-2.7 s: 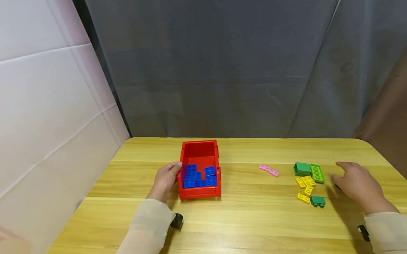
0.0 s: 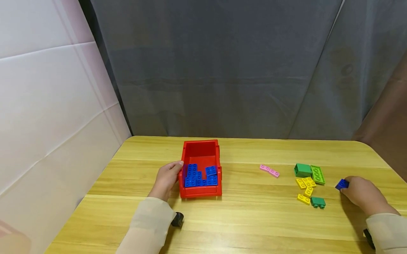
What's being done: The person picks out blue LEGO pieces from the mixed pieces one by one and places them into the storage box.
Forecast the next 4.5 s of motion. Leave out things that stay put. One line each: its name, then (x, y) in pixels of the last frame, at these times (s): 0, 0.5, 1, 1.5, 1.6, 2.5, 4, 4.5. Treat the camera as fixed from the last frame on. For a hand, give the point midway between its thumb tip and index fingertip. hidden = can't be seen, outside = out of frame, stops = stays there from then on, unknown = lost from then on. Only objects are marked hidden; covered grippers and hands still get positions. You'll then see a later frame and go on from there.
blue square LEGO brick: hidden hidden hidden (333, 172) (330, 171) (294, 169) (232, 167) (211, 165)

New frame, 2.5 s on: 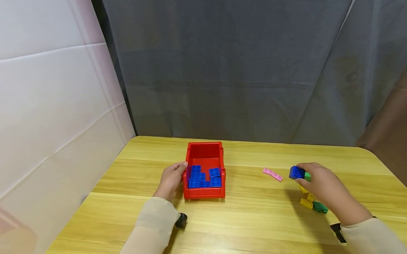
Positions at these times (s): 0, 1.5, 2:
blue square LEGO brick: (297, 173) (236, 169) (216, 166)
right hand: (286, 174) (226, 170) (206, 166)

